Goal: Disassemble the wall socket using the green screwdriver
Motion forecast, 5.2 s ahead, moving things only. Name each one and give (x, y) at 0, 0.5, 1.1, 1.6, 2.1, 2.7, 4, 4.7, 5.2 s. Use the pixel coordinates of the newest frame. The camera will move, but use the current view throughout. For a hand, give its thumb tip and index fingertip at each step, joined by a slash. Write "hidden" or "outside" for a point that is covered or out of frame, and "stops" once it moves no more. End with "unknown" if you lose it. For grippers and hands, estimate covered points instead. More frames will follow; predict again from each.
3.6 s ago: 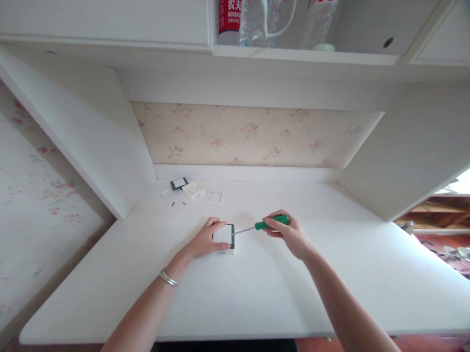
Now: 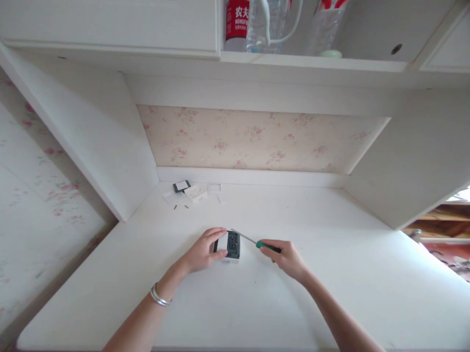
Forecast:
green screwdriver: (258, 244) (251, 245) (249, 242) (252, 252) (261, 250) (271, 238) (248, 212) stops
white plastic rocker cover: (222, 242) (222, 241) (221, 241) (221, 241) (221, 233) (206, 197) hidden hidden hidden
left hand: (226, 253)/(229, 232) (224, 254)/(223, 228) (224, 254)/(224, 230) (225, 255)/(224, 230) (224, 240)/(221, 225) (217, 205)/(214, 197) (227, 252)/(223, 226) stops
right hand: (263, 248)/(259, 245) (257, 244)/(262, 253) (256, 242)/(259, 253) (258, 255)/(251, 253) (264, 253)/(260, 250) (274, 249)/(271, 238) (247, 195)/(251, 196) stops

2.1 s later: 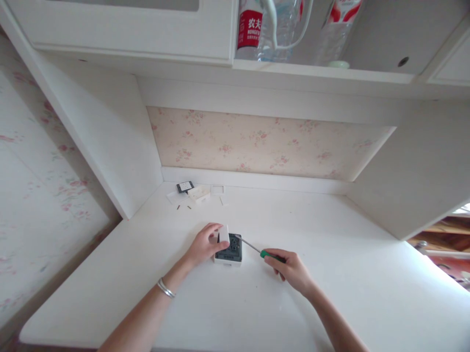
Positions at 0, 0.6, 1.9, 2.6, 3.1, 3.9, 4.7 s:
green screwdriver: (264, 254) (274, 242) (253, 215) (251, 218) (253, 216) (257, 210) (253, 211)
square wall socket body: (229, 248) (229, 248) (232, 242) (233, 242) (233, 240) (237, 231) (238, 230)
white plastic rocker cover: (223, 235) (209, 199) hidden hidden hidden hidden hidden
left hand: (227, 242)/(224, 226) (221, 207)/(217, 199) (229, 255)/(226, 228) (229, 253)/(227, 229) (230, 251)/(227, 228) (233, 238)/(232, 225) (233, 238)/(232, 225)
right hand: (266, 257)/(262, 254) (277, 253)/(274, 243) (252, 198)/(256, 199) (250, 200)/(253, 201) (254, 200)/(256, 200) (260, 196)/(262, 195) (255, 200)/(256, 194)

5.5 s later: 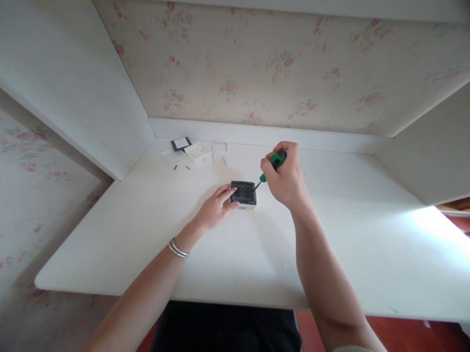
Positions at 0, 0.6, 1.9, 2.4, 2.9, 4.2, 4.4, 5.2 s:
right hand: (266, 161)/(273, 150) (266, 155)/(281, 144) (276, 153)/(289, 151) (273, 158)/(280, 152) (274, 149)/(284, 158) (271, 149)/(283, 154) (274, 154)/(281, 151) (277, 156)/(277, 150)

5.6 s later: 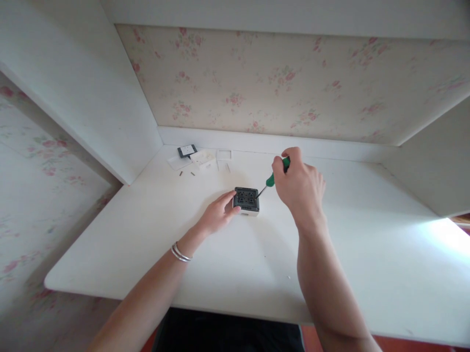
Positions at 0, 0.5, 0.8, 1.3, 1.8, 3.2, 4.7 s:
right hand: (279, 160)/(283, 159) (277, 162)/(284, 159) (266, 162)/(278, 164) (271, 162)/(278, 158) (271, 160)/(279, 161) (277, 166)/(280, 153) (271, 167)/(272, 160)

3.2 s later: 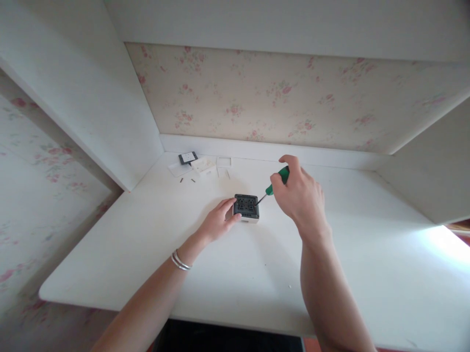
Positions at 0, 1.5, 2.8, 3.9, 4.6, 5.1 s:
left hand: (239, 214)/(238, 198) (239, 214)/(238, 199) (242, 221)/(238, 198) (248, 227)/(238, 198) stops
right hand: (278, 174)/(280, 162) (272, 176)/(272, 168) (274, 174)/(275, 169) (270, 170)/(280, 168) (278, 170)/(283, 161) (278, 174)/(280, 166)

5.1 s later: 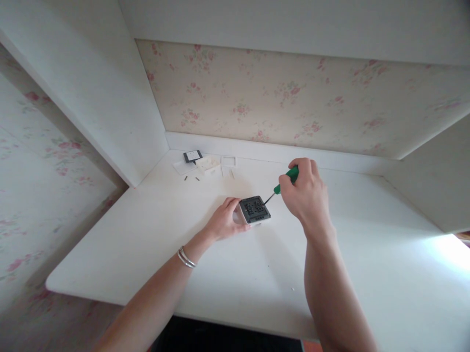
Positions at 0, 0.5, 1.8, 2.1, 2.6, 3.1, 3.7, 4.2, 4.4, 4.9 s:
green screwdriver: (280, 187) (281, 190) (278, 187) (277, 187) (279, 189) (279, 188) (281, 185) (265, 193) stops
right hand: (287, 175)/(289, 167) (286, 174)/(289, 169) (284, 178)/(285, 163) (280, 178)/(285, 166) (283, 175)/(287, 167) (284, 178)/(286, 166) (290, 176)/(291, 166) (272, 182)/(272, 173) stops

